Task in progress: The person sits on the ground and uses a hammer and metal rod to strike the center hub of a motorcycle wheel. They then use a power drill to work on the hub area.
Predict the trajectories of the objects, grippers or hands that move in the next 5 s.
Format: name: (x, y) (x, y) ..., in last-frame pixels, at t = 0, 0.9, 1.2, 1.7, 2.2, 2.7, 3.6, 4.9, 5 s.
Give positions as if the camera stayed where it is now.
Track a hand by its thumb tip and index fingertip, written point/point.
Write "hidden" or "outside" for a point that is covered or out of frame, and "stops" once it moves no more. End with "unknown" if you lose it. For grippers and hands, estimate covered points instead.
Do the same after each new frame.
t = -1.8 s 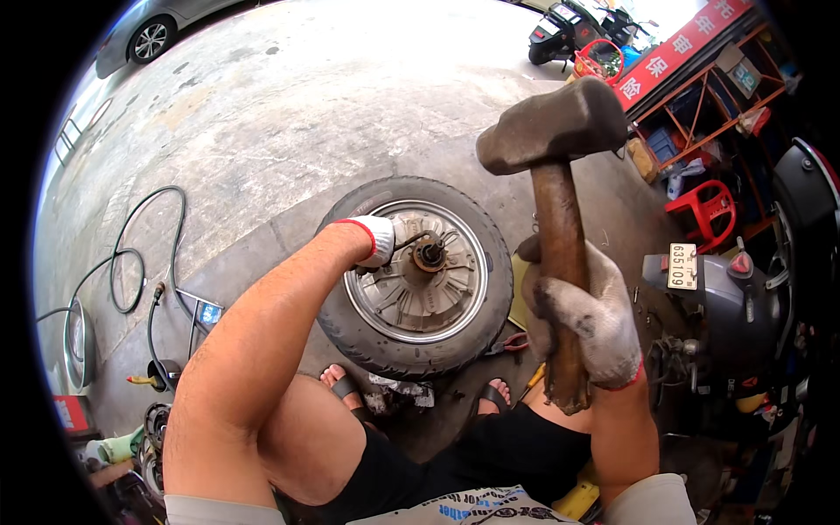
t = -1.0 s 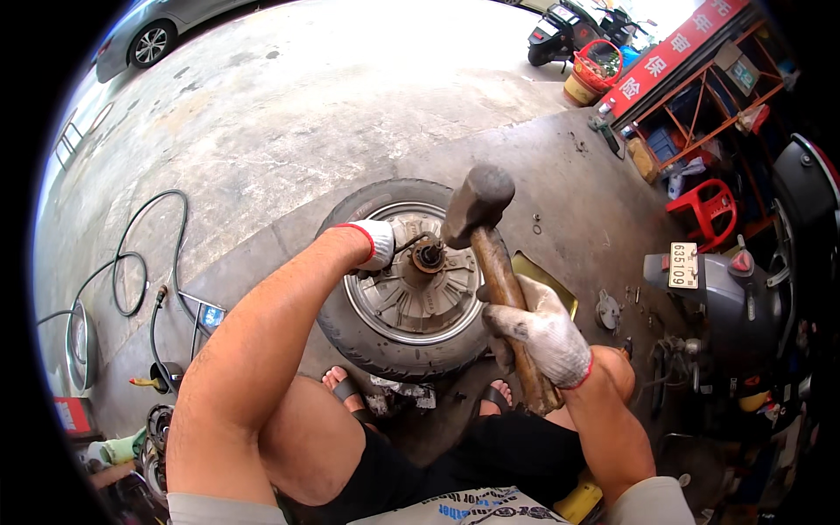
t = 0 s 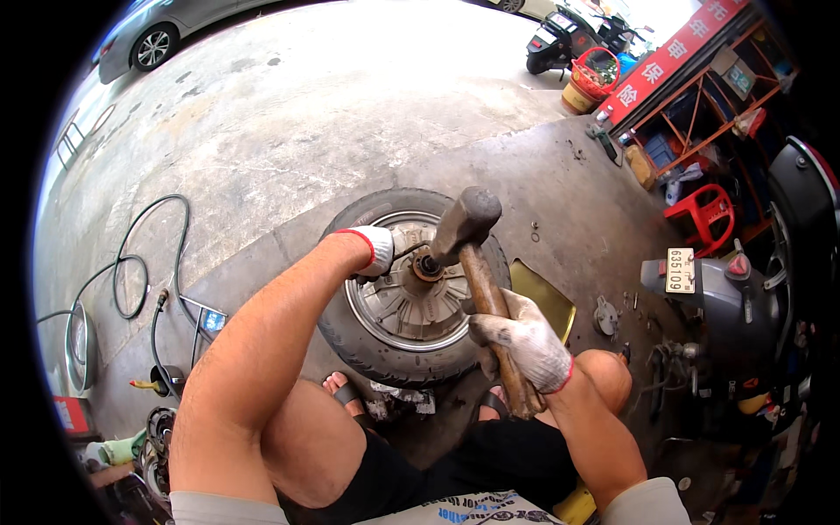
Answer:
wooden-handled sledge hammer: (476, 269) (556, 415) (542, 436) (522, 442) (531, 427) hidden hidden hidden hidden
slim metal rod tool with socket end: hidden hidden hidden (500, 444) (502, 447) (587, 359) (491, 259) (481, 263) (483, 263)
black hub motor cable: (400, 255) (373, 247) (371, 241) (355, 233) (368, 237) (381, 242) (403, 241) stops
left hand: (377, 266)/(376, 268) (360, 255)/(359, 266) (363, 251)/(355, 262) (356, 238)/(347, 250) (362, 245)/(357, 257) (360, 252)/(360, 257) (369, 250)/(371, 251) stops
right hand: (473, 319)/(471, 309) (555, 442)/(562, 436) (538, 462)/(553, 451) (514, 467)/(535, 456) (496, 460)/(509, 454) (603, 363)/(599, 357) (505, 258)/(500, 250) (495, 260)/(491, 254) (492, 263)/(495, 255)

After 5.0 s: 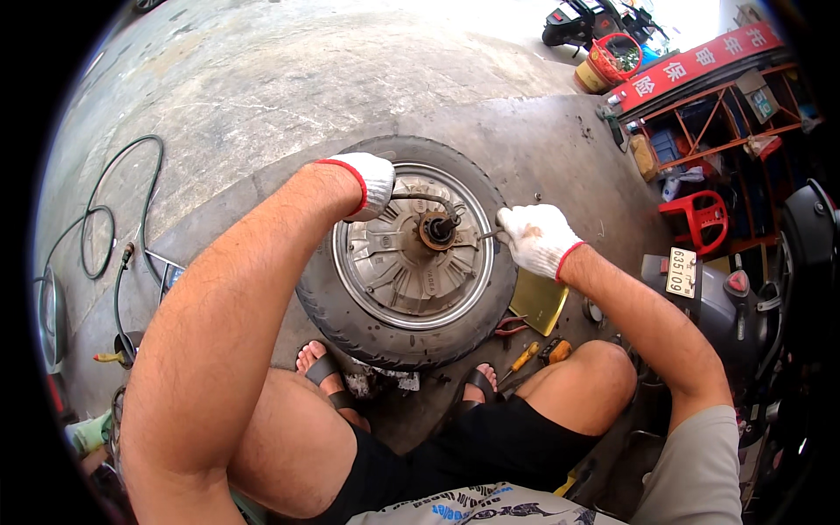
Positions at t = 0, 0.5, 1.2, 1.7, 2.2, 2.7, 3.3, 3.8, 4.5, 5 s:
slim metal rod tool with socket end: (495, 234) (521, 221) (378, 231) (369, 238) hidden hidden hidden hidden (365, 239) hidden
black hub motor cable: (408, 197) (406, 188) hidden hidden hidden hidden hidden hidden hidden (397, 184)
left hand: (366, 204)/(366, 204) (365, 192)/(364, 192) (362, 176)/(372, 175) (361, 180)/(371, 175) (365, 178)/(373, 169) (360, 175)/(373, 168) (360, 177)/(369, 170) (361, 178)/(371, 175) (360, 181)/(367, 181) (358, 188)/(363, 187)
right hand: (507, 236)/(510, 227) (529, 208)/(537, 206) (399, 238)/(382, 212) (371, 239)/(375, 226) (368, 247)/(380, 229) (381, 236)/(389, 226) (357, 227)/(381, 227) (359, 229)/(375, 221) (366, 243)/(381, 234) (348, 248)/(359, 231)

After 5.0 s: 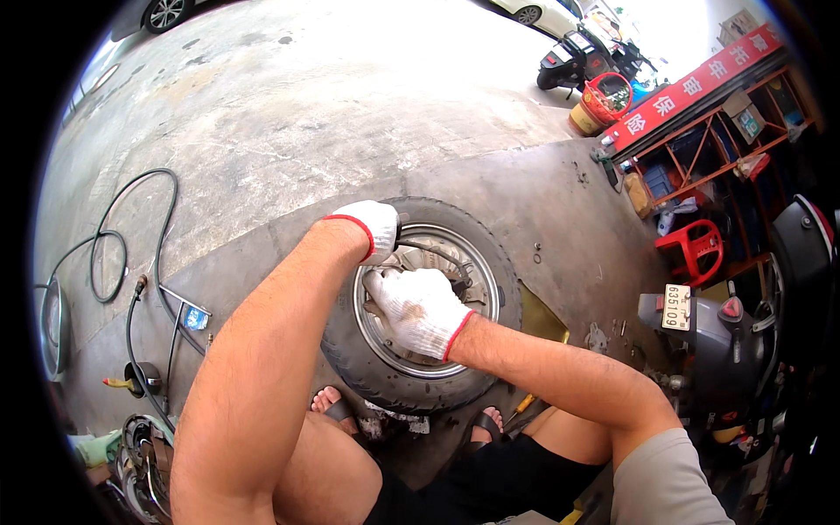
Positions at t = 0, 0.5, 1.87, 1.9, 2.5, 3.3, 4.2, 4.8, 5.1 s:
right hand: (371, 304)/(381, 289) (379, 306)/(384, 291) (477, 227)/(475, 219) (477, 227)/(474, 219) (470, 218)/(471, 208) (458, 219)/(473, 216) (456, 226)/(465, 216) (454, 224)/(470, 218) (454, 230)/(463, 215)

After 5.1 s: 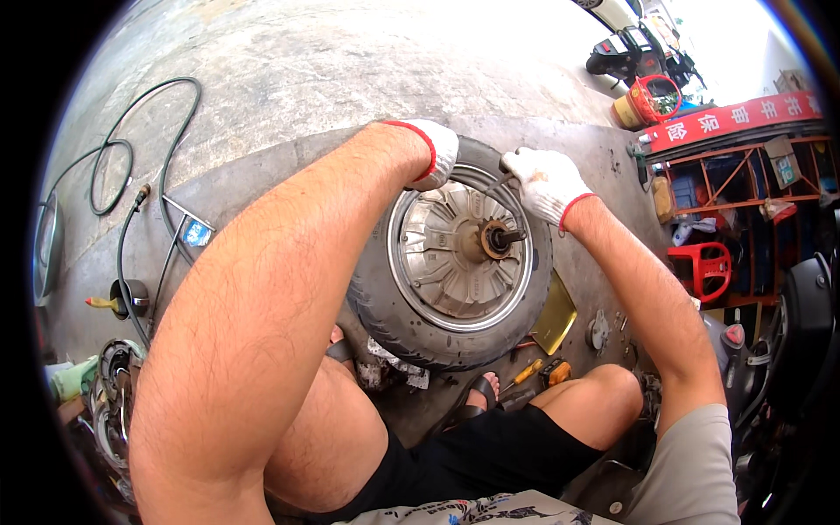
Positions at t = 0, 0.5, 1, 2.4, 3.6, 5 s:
slim metal rod tool with socket end: (503, 180) (504, 181) (504, 181) (483, 315) (467, 318) (468, 313)
right hand: (504, 180)/(514, 168) (508, 177)/(522, 174) (508, 176)/(521, 175) (501, 323)/(496, 303) (483, 320)/(489, 311) (466, 317)/(484, 307)

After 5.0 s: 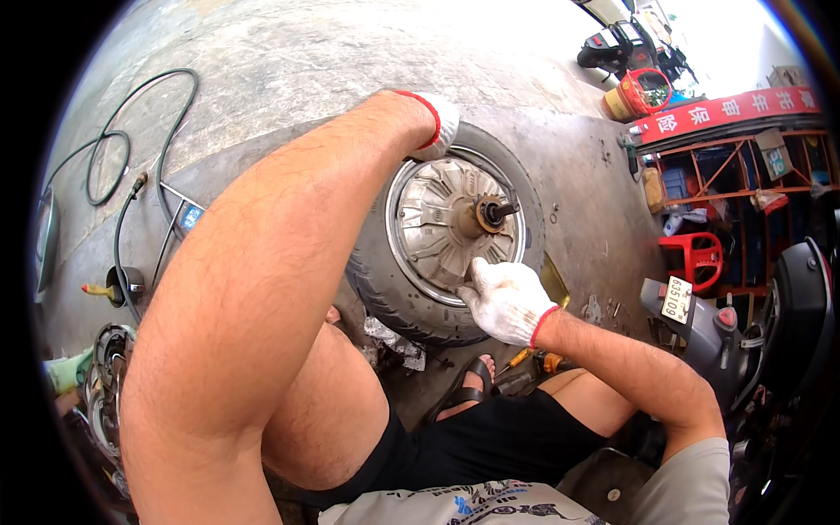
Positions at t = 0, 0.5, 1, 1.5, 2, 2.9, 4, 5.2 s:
slim metal rod tool with socket end: (465, 286) (494, 266) (541, 231) (479, 149) (477, 149) (465, 147) (461, 146) (460, 160)
right hand: (463, 291)/(480, 280) (499, 273)/(504, 260) (551, 234)/(556, 227) (489, 147)/(487, 139) (484, 148)/(483, 140) (465, 144)/(475, 141) (468, 148)/(472, 139) (474, 160)/(477, 146)

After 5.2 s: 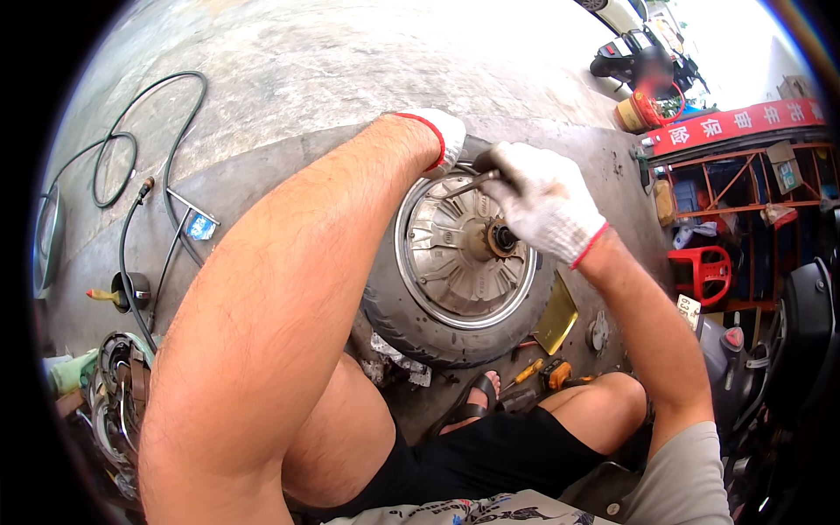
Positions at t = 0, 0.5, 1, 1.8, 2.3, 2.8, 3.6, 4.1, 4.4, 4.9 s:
slim metal rod tool with socket end: (475, 182) (460, 185) (461, 184) (458, 187) hidden hidden (585, 208) (543, 285) stops
left hand: (437, 163)/(436, 162) (441, 153)/(441, 153) (443, 153)/(444, 153) (436, 152)/(440, 152) (430, 153)/(438, 151) (431, 152)/(436, 150) (429, 155)/(430, 156) (417, 156)/(417, 155) stops
right hand: (490, 183)/(493, 169) (478, 189)/(471, 178) (476, 184)/(471, 176) (446, 187)/(467, 173) (452, 180)/(466, 171) (458, 180)/(468, 172) (604, 211)/(600, 203) (556, 291)/(556, 279) stops

